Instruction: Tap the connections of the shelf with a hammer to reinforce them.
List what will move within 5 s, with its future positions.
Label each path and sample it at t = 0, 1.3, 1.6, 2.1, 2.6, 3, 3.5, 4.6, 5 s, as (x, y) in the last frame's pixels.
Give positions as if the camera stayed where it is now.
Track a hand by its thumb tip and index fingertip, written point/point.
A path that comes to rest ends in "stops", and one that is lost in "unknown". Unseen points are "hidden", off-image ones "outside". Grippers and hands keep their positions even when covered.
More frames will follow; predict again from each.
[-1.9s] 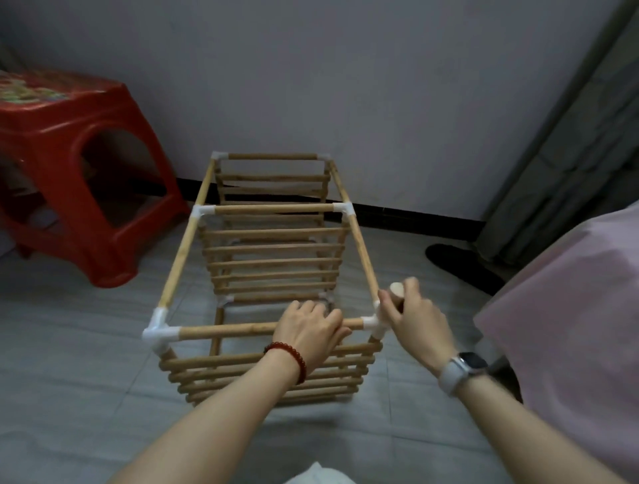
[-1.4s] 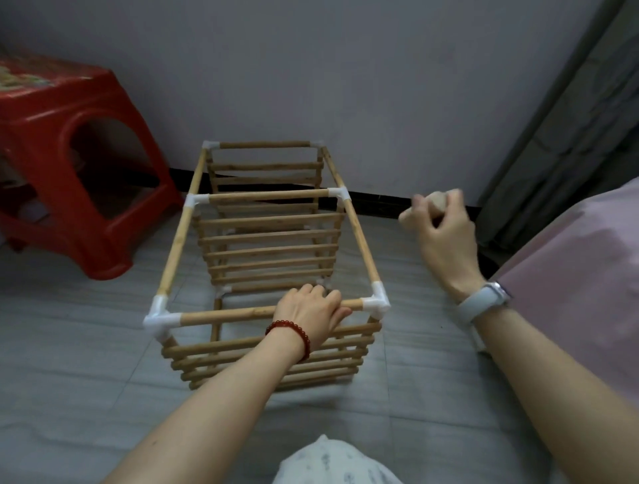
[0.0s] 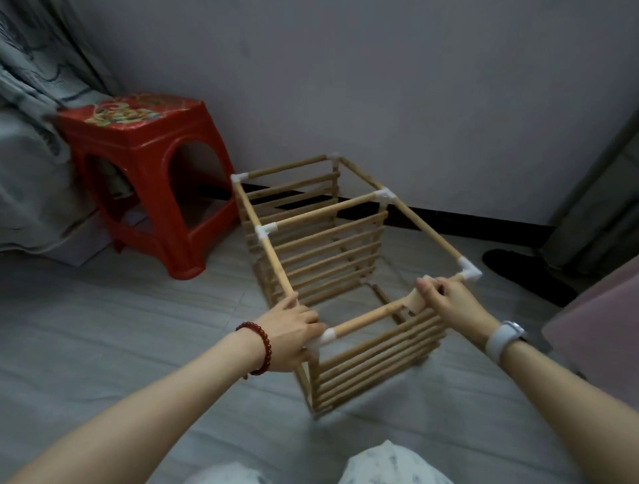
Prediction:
wooden slatted shelf with white connectors: (332, 267) (348, 262) (348, 262) (346, 262) (348, 261) (346, 260) (348, 258) (358, 261) (343, 259)
small wooden mallet: (419, 297) (469, 307) (464, 309) (510, 256) (513, 263) (507, 275) (476, 317) (431, 302) (350, 297)
left hand: (323, 348)/(329, 327) (433, 311)/(422, 311) (434, 312)/(423, 312) (431, 311)/(422, 311) (432, 313)/(421, 313) (431, 312)/(419, 312) (431, 312)/(421, 313) (366, 300)/(373, 261) (310, 268)/(307, 258)
right hand: (413, 280)/(417, 296) (446, 305)/(464, 311) (434, 302)/(463, 312) (486, 237)/(510, 244) (479, 256)/(502, 265) (481, 262)/(503, 277) (452, 292)/(471, 303) (408, 295)/(431, 304) (333, 289)/(348, 281)

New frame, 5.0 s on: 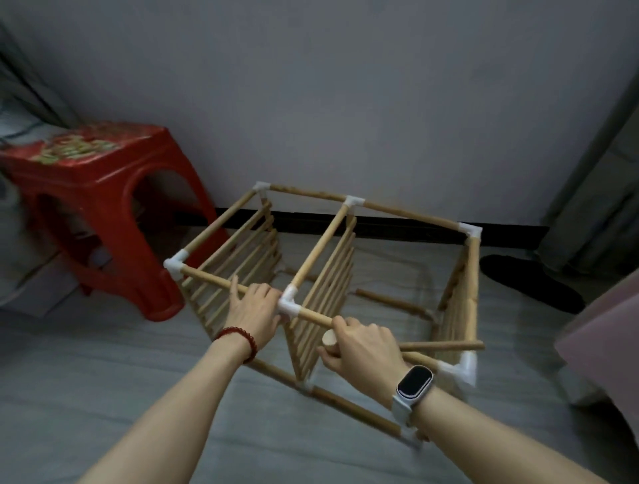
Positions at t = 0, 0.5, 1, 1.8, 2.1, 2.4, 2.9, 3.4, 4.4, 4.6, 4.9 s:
wooden slatted shelf with white connectors: (324, 294) (343, 321) (316, 291) (281, 330) (274, 331) (265, 334) (263, 328) (269, 332) (281, 310) (278, 309) (273, 315)
small wooden mallet: (335, 342) (386, 277) (327, 264) (294, 313) (190, 387) (158, 367) (162, 422) (157, 392) (320, 254) (304, 269) (308, 321)
left hand: (288, 307)/(285, 295) (347, 267)/(328, 250) (303, 295)/(292, 283) (213, 427)/(211, 358) (221, 452)/(186, 362) (223, 452)/(175, 365) (218, 446)/(179, 359) (209, 448)/(176, 360) (293, 362)/(283, 354) (286, 358)/(279, 349) (272, 353)/(262, 353)
right hand: (315, 336)/(332, 322) (365, 282)/(378, 252) (317, 264)/(324, 260) (271, 316)/(286, 302) (153, 404)/(181, 367) (107, 387)/(145, 362) (131, 434)/(165, 409) (115, 417)/(162, 384) (285, 253)/(304, 255) (278, 268)/(299, 269) (283, 324)/(304, 326)

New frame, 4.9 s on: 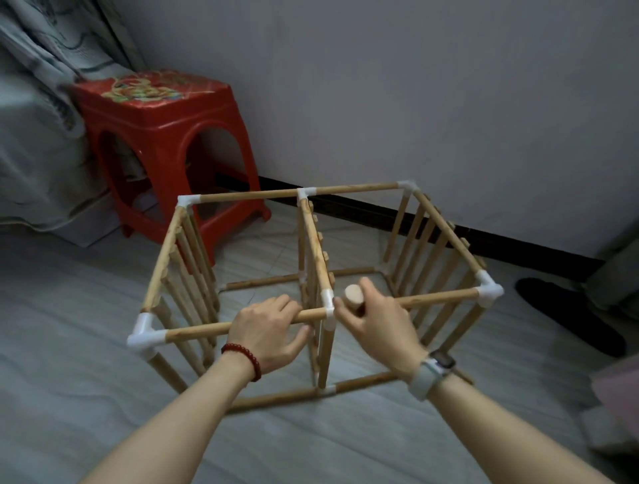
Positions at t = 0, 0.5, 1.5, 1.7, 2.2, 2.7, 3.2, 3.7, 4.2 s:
wooden slatted shelf with white connectors: (315, 287) (306, 288) (315, 294) (311, 301) (303, 289) (304, 274) (308, 268) (307, 264) (309, 258)
small wooden mallet: (354, 300) (546, 195) (506, 286) (481, 256) (457, 207) (464, 167) (349, 179) (316, 142) (238, 165)
left hand: (309, 324)/(298, 322) (404, 288)/(398, 265) (436, 328)/(436, 323) (439, 363)/(437, 363) (331, 227)/(322, 196) (331, 227)/(317, 193) (300, 202)/(295, 183) (263, 214)/(262, 185) (200, 212)/(185, 186)
right hand: (329, 299)/(348, 304) (530, 178)/(545, 194) (486, 279)/(507, 296) (460, 247)/(476, 262) (443, 203)/(462, 209) (454, 162)/(467, 170) (339, 179)/(355, 179) (303, 143)/(318, 147) (226, 165)/(244, 161)

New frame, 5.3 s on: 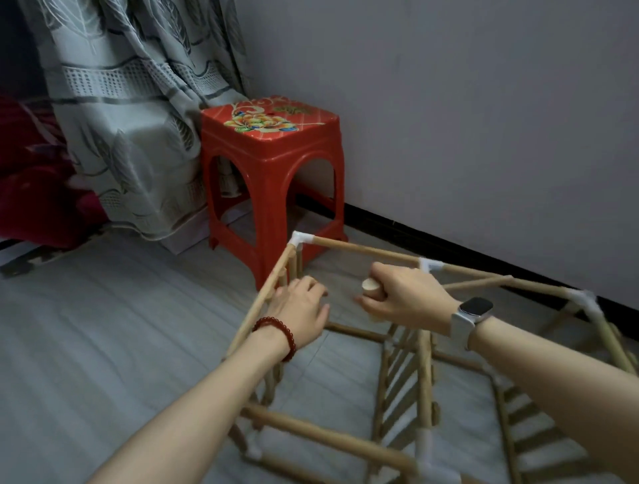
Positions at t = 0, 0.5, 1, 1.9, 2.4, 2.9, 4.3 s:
wooden slatted shelf with white connectors: (409, 369) (439, 432) (466, 411) (432, 409) (450, 475) (442, 471) (430, 372)
small wooden mallet: (374, 291) (600, 460) outside (588, 333) outside outside (518, 264)
left hand: (330, 296)/(328, 284) (396, 461)/(388, 445) (452, 282)/(444, 272) (484, 367)/(460, 320) (553, 482)/(501, 422) (512, 441)/(480, 378) (442, 294)/(418, 262)
right hand: (354, 291)/(374, 285) outside (569, 299)/(550, 296) (566, 331)/(581, 329) outside outside (501, 263)/(520, 263)

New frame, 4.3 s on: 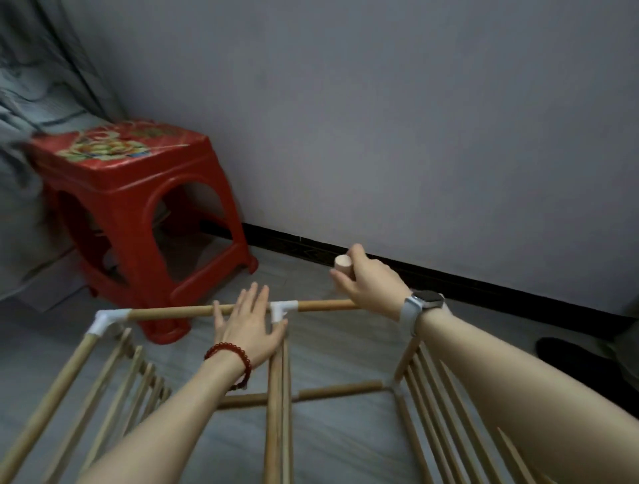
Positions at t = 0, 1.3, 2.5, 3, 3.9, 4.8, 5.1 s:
wooden slatted shelf with white connectors: (280, 399) outside (304, 440) (308, 443) (276, 461) (299, 396) (301, 396)
small wooden mallet: (344, 266) outside (404, 409) (379, 437) (345, 453) (548, 428) (480, 438)
left hand: (286, 310)/(265, 279) outside outside/(286, 480) outside/(283, 483) outside (393, 474)/(387, 450) (393, 475)/(387, 450)
right hand: (328, 269)/(348, 265) outside/(320, 481) (370, 385)/(413, 402) (350, 432)/(382, 439) (317, 445)/(326, 443) (509, 398)/(556, 421) (452, 422)/(485, 437)

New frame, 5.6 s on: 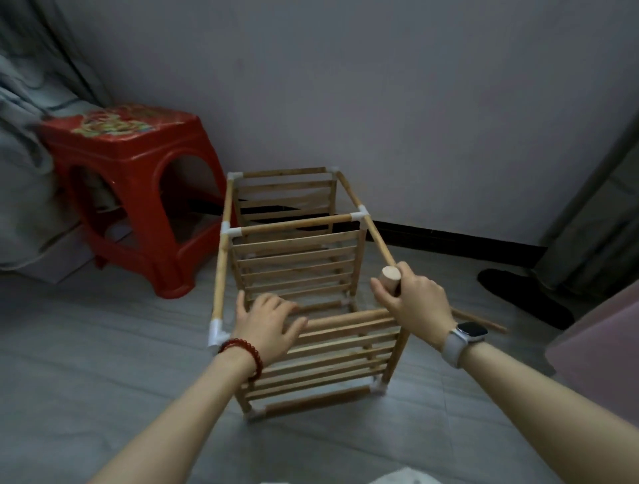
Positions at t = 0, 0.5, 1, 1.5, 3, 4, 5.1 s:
wooden slatted shelf with white connectors: (305, 281) (290, 289) (298, 278) (303, 280) (298, 221) (347, 336) (365, 292)
small wooden mallet: (391, 280) (353, 319) (458, 246) (410, 324) (324, 124) (246, 78) outside
left hand: (300, 314)/(300, 303) (251, 352)/(257, 334) (373, 332)/(375, 318) (372, 329)/(372, 311) (210, 140)/(210, 147) (257, 287)/(232, 248) (534, 249)/(530, 227)
right hand: (371, 277)/(389, 285) (333, 321)/(348, 327) (434, 242)/(440, 255) (389, 322)/(406, 327) (302, 116)/(321, 122) (170, 49)/(257, 63) outside

